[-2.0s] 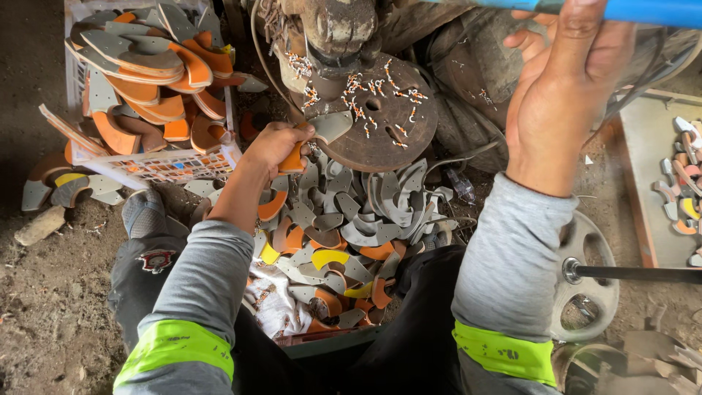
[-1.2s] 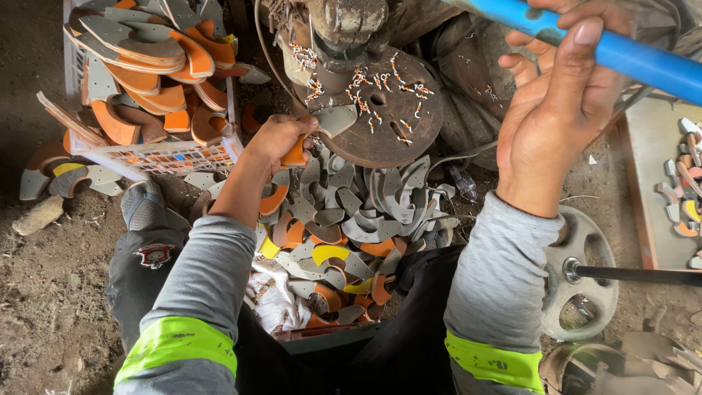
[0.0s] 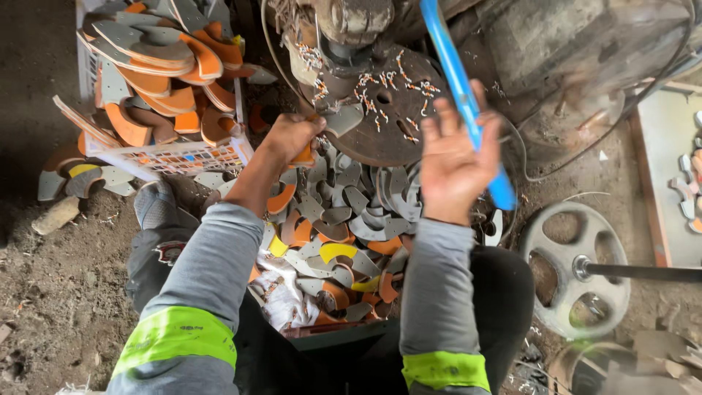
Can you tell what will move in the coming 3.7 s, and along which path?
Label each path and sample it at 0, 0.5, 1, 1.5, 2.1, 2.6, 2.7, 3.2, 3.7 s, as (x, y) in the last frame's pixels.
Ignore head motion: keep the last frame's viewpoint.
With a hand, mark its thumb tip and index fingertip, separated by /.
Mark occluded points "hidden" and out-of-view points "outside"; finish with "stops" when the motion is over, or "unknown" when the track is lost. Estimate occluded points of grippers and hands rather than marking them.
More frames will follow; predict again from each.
blue drill press lever handle: (466, 104) (519, 74) (608, 24) (576, 62) (455, 115) (565, 71) (600, 58) (574, 78) (552, 82)
orange and grey curved piece stack: (324, 128) (315, 121) (315, 123) (317, 124) (323, 126) (292, 171) stops
brown and grey curved piece stack: hidden hidden hidden hidden hidden (322, 202) (322, 203) (327, 216) (308, 232)
left hand: (324, 122)/(322, 132) (314, 117)/(320, 126) (318, 117)/(318, 128) (321, 117)/(321, 129) (323, 121)/(325, 127) (317, 200)/(314, 197) (311, 215)/(311, 203) (327, 231)/(326, 218) (308, 247)/(302, 236)
right hand: (504, 119)/(485, 115) outside (575, 30)/(591, 6) (562, 57)/(560, 46) (489, 131)/(475, 126) (565, 8)/outside (548, 31)/(561, 1) (520, 54)/(521, 36) (510, 66)/(519, 36)

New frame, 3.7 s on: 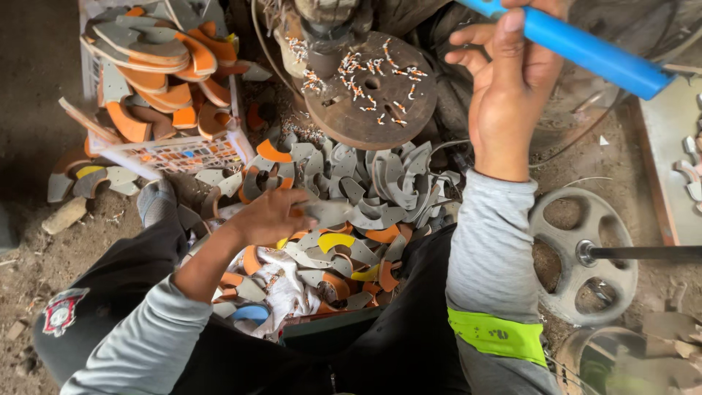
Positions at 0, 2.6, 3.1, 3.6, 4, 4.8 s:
blue drill press lever handle: (565, 41) hidden hidden hidden outside outside
brown and grey curved piece stack: (313, 212) hidden hidden hidden hidden (276, 140)

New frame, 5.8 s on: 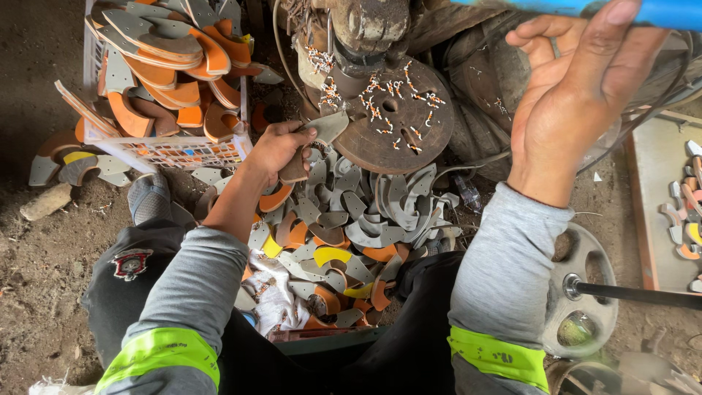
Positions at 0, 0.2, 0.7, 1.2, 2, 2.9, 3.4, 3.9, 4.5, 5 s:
blue drill press lever handle: (598, 7) (595, 12) (582, 22) (580, 34) (579, 50) (489, 120) (542, 113) (599, 48) (591, 57) (574, 110)
brown and grey curved piece stack: (310, 137) (310, 137) (310, 137) (310, 138) (310, 138) (312, 136) (322, 136) (327, 127) stops
left hand: (316, 132)/(316, 137) (317, 132)/(318, 136) (318, 132)/(319, 139) (319, 132)/(321, 136) (321, 133)/(323, 137) (322, 133)/(322, 133) (319, 129)/(320, 135) (324, 124)/(322, 135) (330, 123)/(330, 134) (334, 124)/(332, 136)
right hand: (608, 35)/outside (611, 38)/outside (615, 48)/(626, 16) (613, 53)/(603, 33) (611, 64)/(604, 45) (522, 127)/(502, 127) (560, 97)/(536, 94) (584, 50)/(600, 16) (593, 62)/(592, 39) (578, 85)/(557, 91)

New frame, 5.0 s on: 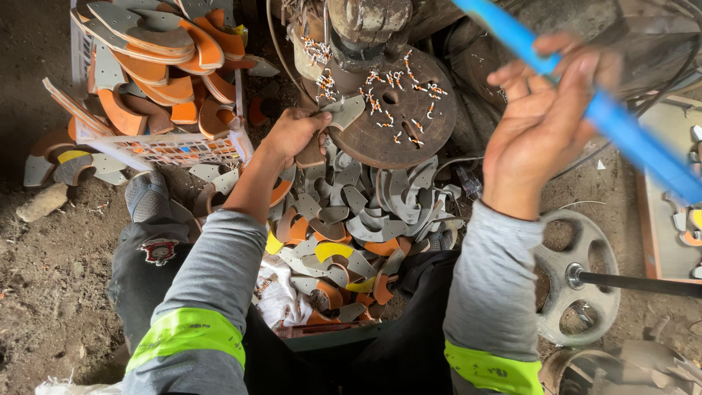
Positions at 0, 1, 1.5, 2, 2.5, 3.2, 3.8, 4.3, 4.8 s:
blue drill press lever handle: (581, 93) hidden hidden hidden (662, 73) (667, 38) (655, 28) (622, 33) (494, 112)
brown and grey curved piece stack: (326, 122) (325, 183) (294, 215) (294, 215) hidden hidden hidden hidden hidden
orange and grey curved piece stack: hidden hidden hidden (267, 285) (310, 141) (306, 126) stops
left hand: (330, 116)/(328, 129) (314, 172)/(306, 187) (251, 245)/(244, 247) (265, 292)/(272, 280) (318, 142)/(315, 154) (308, 121)/(310, 131) stops
right hand: (587, 67)/(563, 74) (586, 51)/(584, 37) (565, 76)/(552, 99) (568, 66)/(570, 62) (569, 41)/(561, 37) (587, 16)/(584, 6) (595, 17)/outside (597, 33)/(603, 6) (519, 105)/(499, 104)

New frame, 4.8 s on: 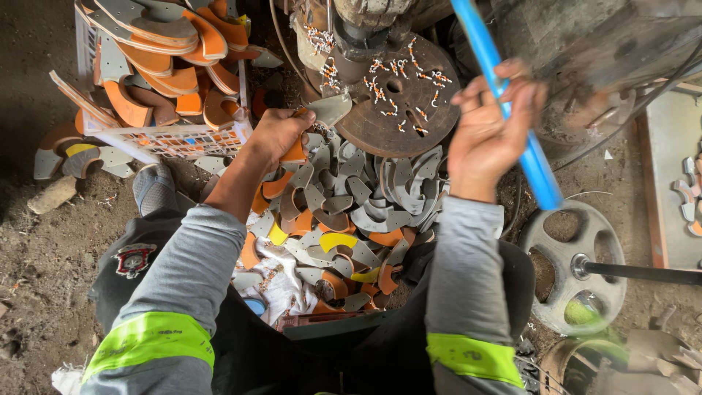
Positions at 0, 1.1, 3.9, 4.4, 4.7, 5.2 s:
blue drill press lever handle: (506, 101) hidden hidden hidden hidden outside
orange and grey curved piece stack: (311, 118) (329, 111) (282, 176) stops
blue and grey curved piece stack: (254, 306) (254, 306) (274, 283) (278, 253) (282, 224) (374, 264)
left hand: (315, 114)/(314, 125) (329, 104)/(330, 114) (266, 287)/(279, 267) (227, 258)/(227, 255) (270, 224)/(271, 201) (376, 277)/(368, 270)
right hand: (533, 94)/(511, 93) outside unknown

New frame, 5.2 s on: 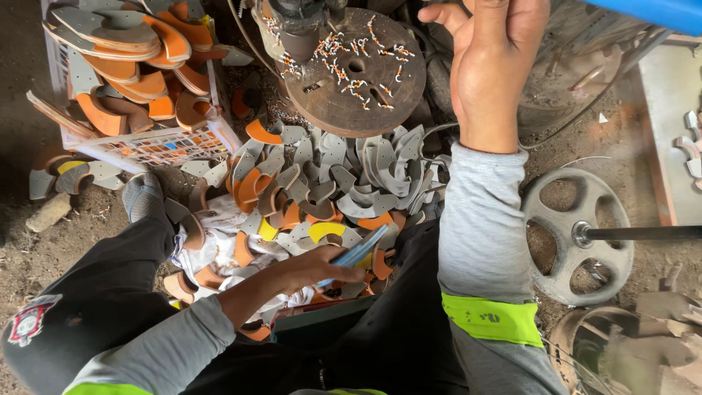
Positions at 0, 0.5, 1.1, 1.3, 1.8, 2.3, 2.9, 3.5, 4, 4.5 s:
blue drill press lever handle: (653, 11) outside outside outside outside outside outside outside outside outside
blue and grey curved piece stack: (353, 255) (292, 131) (283, 115) (284, 115) (262, 152) (264, 143) (278, 115) stops
left hand: (355, 268)/(352, 262) (286, 133)/(291, 136) (285, 110)/(287, 120) (287, 109)/(287, 120) (261, 158)/(260, 160) (257, 125)/(259, 152) (281, 109)/(282, 120) stops

